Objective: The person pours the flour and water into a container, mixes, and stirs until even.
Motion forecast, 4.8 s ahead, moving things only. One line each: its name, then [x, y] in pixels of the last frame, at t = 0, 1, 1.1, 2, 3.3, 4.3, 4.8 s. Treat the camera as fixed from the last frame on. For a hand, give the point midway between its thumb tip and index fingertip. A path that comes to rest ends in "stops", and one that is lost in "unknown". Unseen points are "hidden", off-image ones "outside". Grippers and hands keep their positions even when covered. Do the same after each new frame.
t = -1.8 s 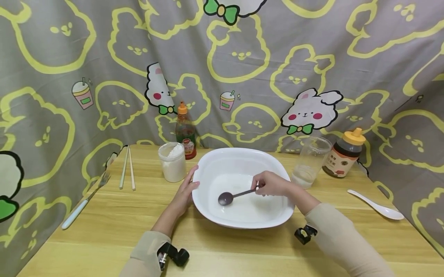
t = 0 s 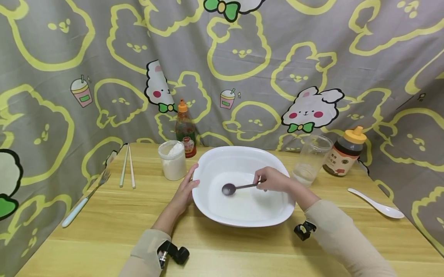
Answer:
dark brown long-handled spoon: [243, 186] [241, 185] [241, 194] [241, 192] [268, 202] [231, 187] [264, 206]
right hand: [259, 188] [256, 187] [258, 193] [258, 192] [282, 193] [243, 190] [280, 198]

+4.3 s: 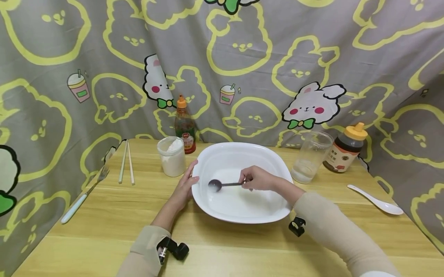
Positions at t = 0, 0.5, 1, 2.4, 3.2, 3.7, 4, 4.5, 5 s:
dark brown long-handled spoon: [230, 184] [264, 203] [263, 173] [263, 176] [256, 178] [266, 178] [244, 178] [267, 177] [242, 191]
right hand: [243, 187] [280, 195] [274, 175] [274, 179] [267, 182] [276, 180] [257, 183] [278, 179] [259, 191]

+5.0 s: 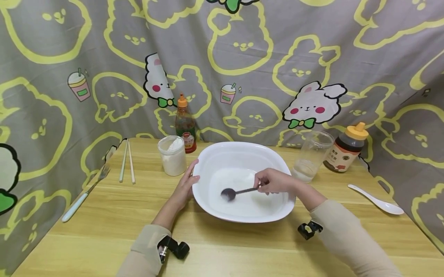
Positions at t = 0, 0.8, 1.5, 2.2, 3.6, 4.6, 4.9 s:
dark brown long-handled spoon: [243, 191] [248, 189] [254, 172] [267, 185] [244, 183] [273, 165] [281, 157]
right hand: [260, 190] [264, 188] [263, 178] [281, 183] [259, 184] [284, 171] [295, 165]

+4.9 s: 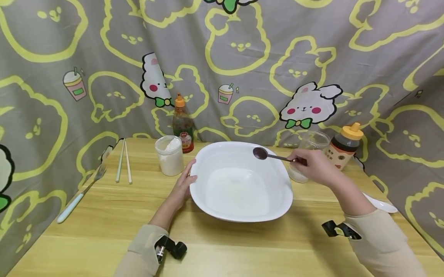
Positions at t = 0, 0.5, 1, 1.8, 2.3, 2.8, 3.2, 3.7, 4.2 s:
dark brown long-handled spoon: [278, 157] [300, 154] [321, 175] [318, 195] [315, 196] stops
right hand: [292, 165] [320, 166] [343, 190] [338, 208] [331, 208] stops

